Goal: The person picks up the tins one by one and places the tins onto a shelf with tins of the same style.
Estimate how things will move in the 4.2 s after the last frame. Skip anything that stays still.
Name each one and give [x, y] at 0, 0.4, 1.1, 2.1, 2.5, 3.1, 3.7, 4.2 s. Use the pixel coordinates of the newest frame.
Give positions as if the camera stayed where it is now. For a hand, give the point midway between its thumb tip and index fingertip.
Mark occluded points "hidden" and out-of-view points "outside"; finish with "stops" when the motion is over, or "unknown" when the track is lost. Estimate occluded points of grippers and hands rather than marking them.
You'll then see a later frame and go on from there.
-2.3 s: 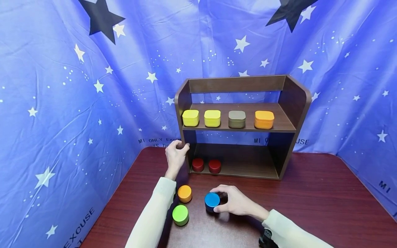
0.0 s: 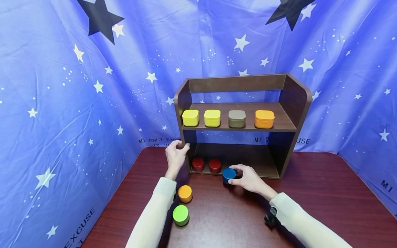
round blue tin: [229, 176] [230, 172] [231, 170] stops
right hand: [232, 176] [234, 171] [234, 170] [234, 167] [234, 167] [235, 168] [239, 166] [238, 166]

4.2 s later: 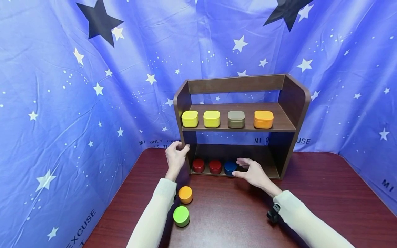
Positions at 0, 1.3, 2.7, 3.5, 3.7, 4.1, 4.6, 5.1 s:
right hand: [238, 166] [213, 179] [196, 193] [192, 195] [191, 194] [188, 194] stops

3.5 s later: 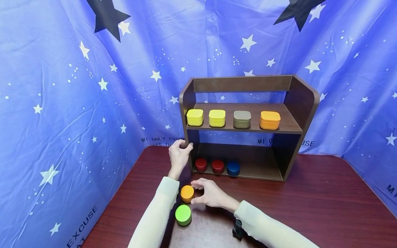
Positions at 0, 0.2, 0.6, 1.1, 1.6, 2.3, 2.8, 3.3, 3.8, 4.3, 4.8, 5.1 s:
round orange tin: [187, 194] [187, 194] [188, 194] [187, 194] [188, 194] [192, 193] [199, 189] [206, 184] [216, 180] [225, 176] [235, 171] [239, 169]
right hand: [194, 194] [193, 193] [190, 193] [189, 194] [188, 195] [193, 194] [201, 190] [209, 185] [218, 180] [227, 175] [237, 171] [241, 169]

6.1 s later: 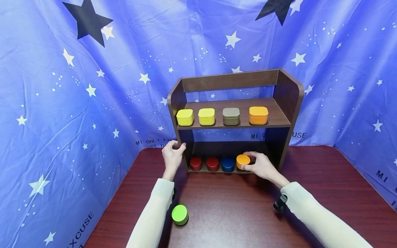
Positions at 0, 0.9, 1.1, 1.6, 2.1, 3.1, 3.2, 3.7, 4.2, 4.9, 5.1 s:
right hand: [246, 161] [246, 162] [246, 163] [246, 164] [246, 164] [246, 164] [246, 164] [249, 162] [249, 161] [231, 171] [225, 175]

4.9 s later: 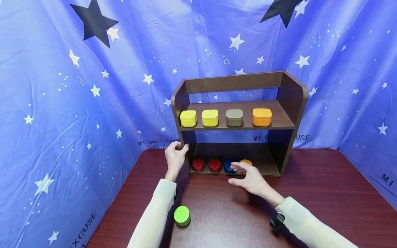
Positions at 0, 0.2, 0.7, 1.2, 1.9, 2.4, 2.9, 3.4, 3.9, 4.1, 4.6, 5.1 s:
right hand: [234, 173] [228, 177] [214, 188] [204, 196] [193, 206] [189, 210] [186, 214] [184, 215] [184, 218] [183, 218] [184, 218] [189, 214]

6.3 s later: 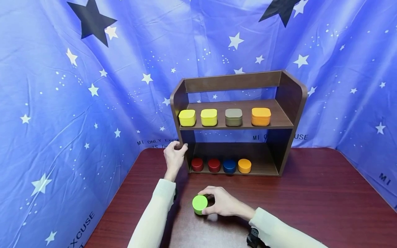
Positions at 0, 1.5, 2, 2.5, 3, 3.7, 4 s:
round lime green tin: [200, 205] [230, 188] [240, 185] [250, 182] [257, 177] [261, 171] [261, 169]
right hand: [202, 206] [233, 189] [242, 185] [253, 182] [261, 178] [266, 171] [266, 170]

